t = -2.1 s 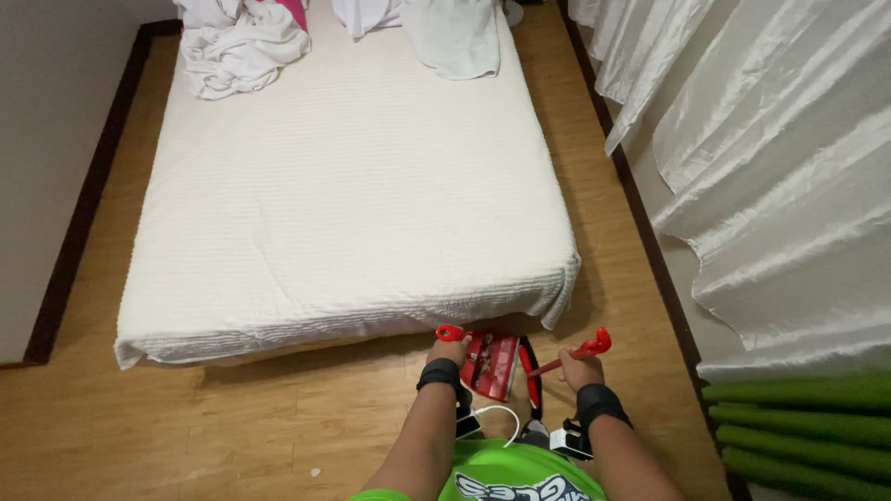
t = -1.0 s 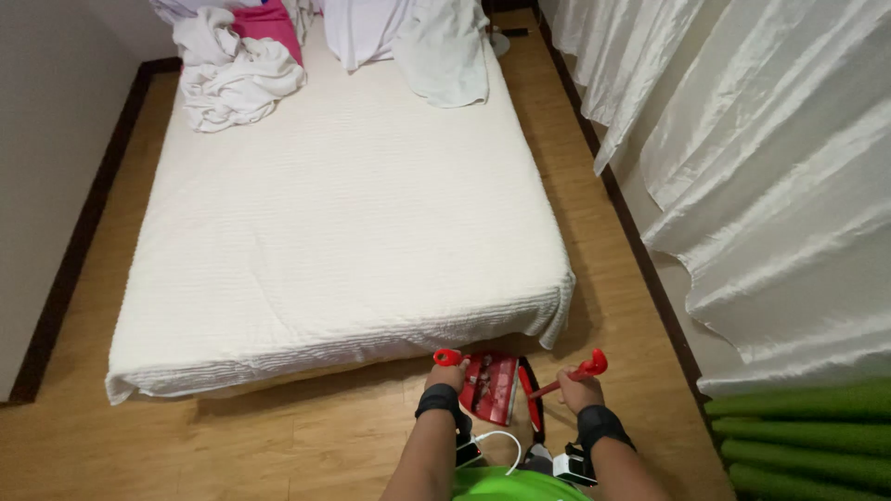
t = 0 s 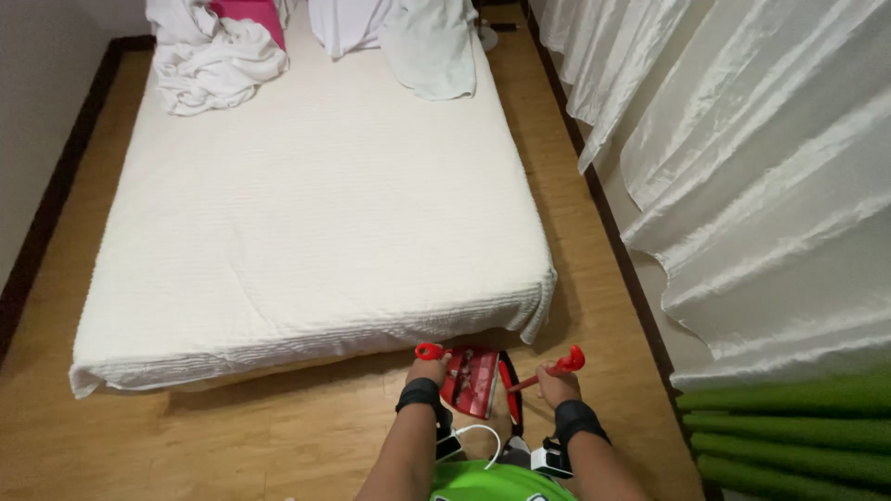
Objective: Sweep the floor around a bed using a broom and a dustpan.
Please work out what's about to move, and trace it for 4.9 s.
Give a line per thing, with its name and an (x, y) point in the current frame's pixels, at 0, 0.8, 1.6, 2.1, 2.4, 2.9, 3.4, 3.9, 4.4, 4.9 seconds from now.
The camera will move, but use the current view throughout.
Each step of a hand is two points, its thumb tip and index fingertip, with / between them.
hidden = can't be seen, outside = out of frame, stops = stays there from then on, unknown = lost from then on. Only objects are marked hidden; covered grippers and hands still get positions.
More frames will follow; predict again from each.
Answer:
red long-handled dustpan: (471, 381) (480, 382) (475, 381) (474, 378) (461, 384) (451, 379) (447, 378) (436, 387) (381, 398) (374, 392)
red broom: (530, 381) (537, 383) (534, 381) (529, 383) (519, 392) (526, 380) (575, 345) (512, 365) (458, 377) (508, 364)
left hand: (451, 355)/(442, 349) (459, 354)/(446, 359) (456, 350)/(443, 356) (455, 357)/(441, 357) (444, 358)/(435, 355) (432, 352)/(427, 350) (423, 362)/(414, 358) (402, 377)/(396, 374) (352, 381)/(347, 374) (349, 380)/(345, 375)
right hand: (541, 366)/(540, 371) (545, 367)/(545, 374) (542, 362)/(542, 370) (542, 373)/(541, 380) (526, 378)/(529, 386) (532, 357)/(538, 366) (587, 329)/(589, 339) (524, 346)/(525, 355) (474, 355)/(477, 368) (513, 343)/(516, 356)

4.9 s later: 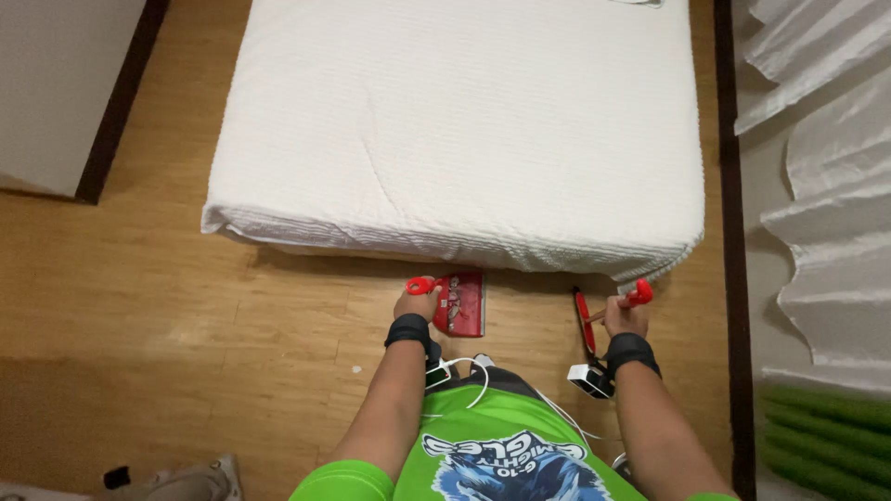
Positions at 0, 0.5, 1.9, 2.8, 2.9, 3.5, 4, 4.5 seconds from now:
red long-handled dustpan: (459, 305) (462, 311) (389, 316) (278, 346) (255, 348) (204, 354) (189, 335) (176, 324)
red broom: (599, 316) (532, 304) (508, 296) (355, 317) (332, 315) (290, 290) (246, 277) (244, 265)
left hand: (439, 287)/(433, 280) (438, 295)/(432, 288) (364, 306)/(360, 299) (249, 326)/(248, 322) (227, 331)/(226, 326) (166, 350)/(167, 347) (163, 326)/(160, 321) (136, 297)/(140, 295)
right hand: (613, 297)/(609, 310) (550, 288)/(546, 294) (509, 281)/(513, 295) (366, 300)/(371, 304) (343, 302)/(349, 309) (284, 287)/(298, 287) (257, 256)/(260, 263) (254, 234)/(271, 240)

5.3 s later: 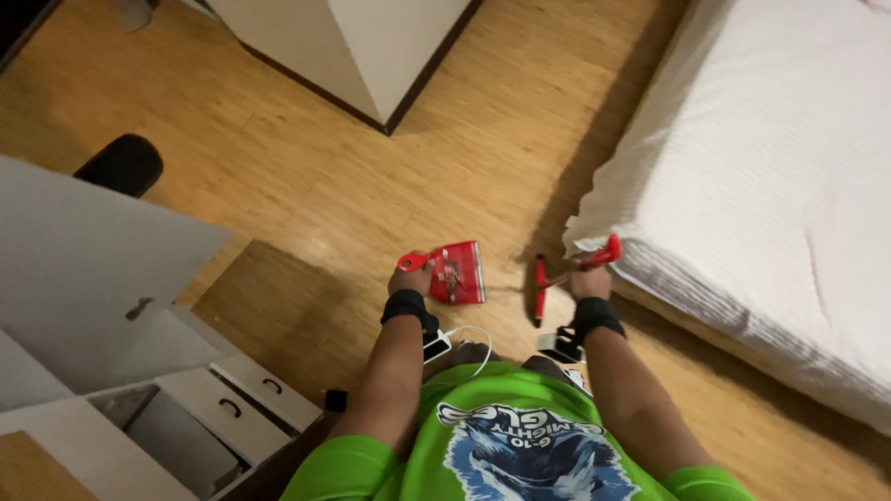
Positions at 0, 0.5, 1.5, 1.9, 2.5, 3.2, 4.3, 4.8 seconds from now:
red long-handled dustpan: (455, 273) (434, 259) (485, 146) (485, 132) (468, 71) (462, 66) (545, 31) outside
red broom: (558, 280) (514, 219) (569, 135) (563, 116) (556, 106) (542, 65) (624, 77) (606, 71)
left hand: (432, 262)/(423, 256) (403, 248)/(398, 250) (462, 139)/(451, 137) (467, 105)/(460, 111) (451, 48)/(447, 48) (451, 29)/(444, 40) outside outside
right hand: (575, 261)/(584, 262) (534, 193)/(532, 203) (573, 126)/(572, 135) (591, 94)/(599, 99) (548, 104)/(553, 113) (562, 51)/(561, 62) (638, 71)/(640, 79) (607, 67)/(614, 79)

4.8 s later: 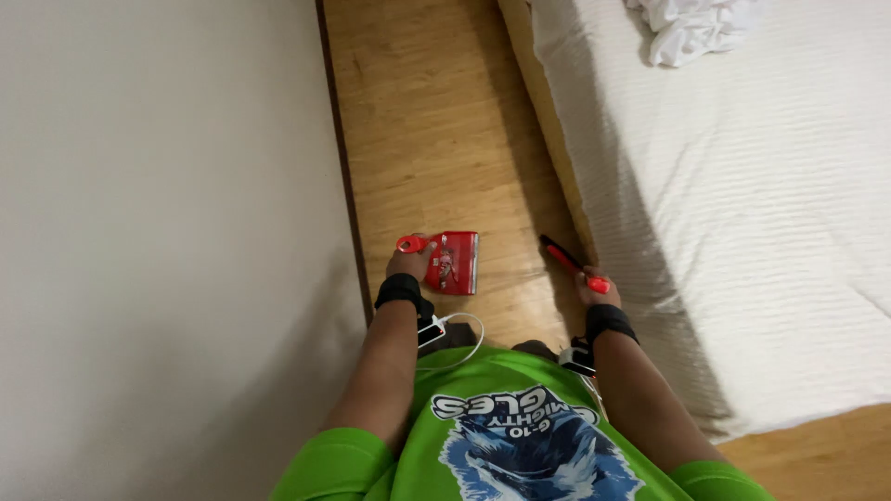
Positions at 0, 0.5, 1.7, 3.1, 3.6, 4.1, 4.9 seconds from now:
red long-handled dustpan: (451, 263) (420, 264) (436, 250) (438, 161) (386, 165) (393, 129) (436, 83)
red broom: (575, 269) (500, 257) (520, 193) (519, 175) (465, 135) (488, 69) (494, 34)
left hand: (435, 243)/(425, 239) (385, 246)/(378, 243) (398, 251)/(391, 255) (406, 136)/(402, 142) (356, 139)/(349, 146) (353, 125)/(352, 133) (406, 62)/(401, 81)
right hand: (579, 271)/(586, 266) (513, 236)/(518, 250) (516, 170)/(521, 178) (539, 159)/(546, 164) (483, 122)/(488, 134) (479, 66)/(490, 71) (500, 8)/(515, 30)

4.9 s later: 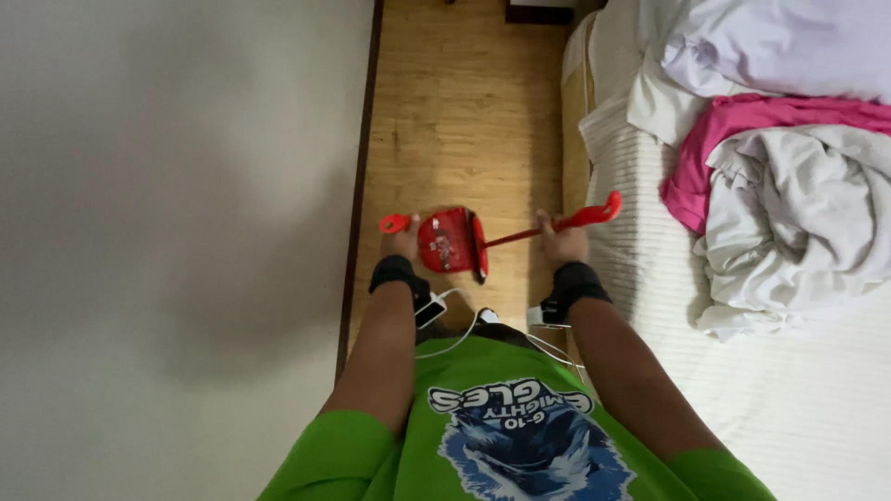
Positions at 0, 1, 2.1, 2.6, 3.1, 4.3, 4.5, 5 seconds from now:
red long-handled dustpan: (447, 242) (407, 177) (433, 145) (440, 133) (425, 92) (400, 52) (407, 45) (415, 30)
red broom: (523, 234) (481, 194) (527, 109) (507, 82) (523, 66) (465, 25) (476, 13) outside
left hand: (418, 215)/(410, 223) (380, 156)/(376, 159) (405, 124)/(401, 132) (411, 106)/(406, 117) (404, 56)/(397, 68) (377, 14)/(375, 22) (383, 10)/(383, 20) (385, 16)/(381, 26)
right hand: (539, 213)/(549, 233) (495, 183)/(496, 191) (520, 90)/(526, 114) (522, 51)/(527, 61) (543, 36)/(551, 48) outside/(485, 9) outside/(494, 2) outside

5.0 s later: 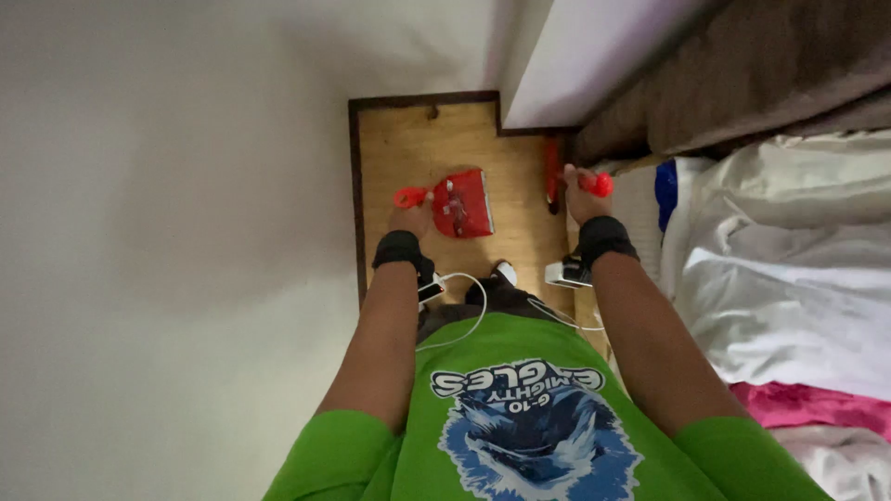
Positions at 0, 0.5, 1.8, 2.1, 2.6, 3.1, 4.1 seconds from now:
red long-handled dustpan: (462, 205) (465, 200) (415, 201) (426, 215) (466, 219) (453, 261) (482, 351)
red broom: (564, 177) (530, 175) (527, 164) (558, 185) (552, 178) (529, 221) (559, 341)
left hand: (430, 198)/(423, 200) (429, 186)/(424, 183) (376, 173)/(374, 175) (384, 194)/(375, 209) (424, 223)/(416, 232) (415, 257)/(407, 260) (449, 330)/(438, 328)
right hand: (566, 167)/(566, 178) (552, 155)/(552, 157) (548, 145)/(554, 151) (563, 153)/(570, 161) (552, 161)/(556, 171) (552, 193)/(556, 199) (587, 334)/(588, 335)

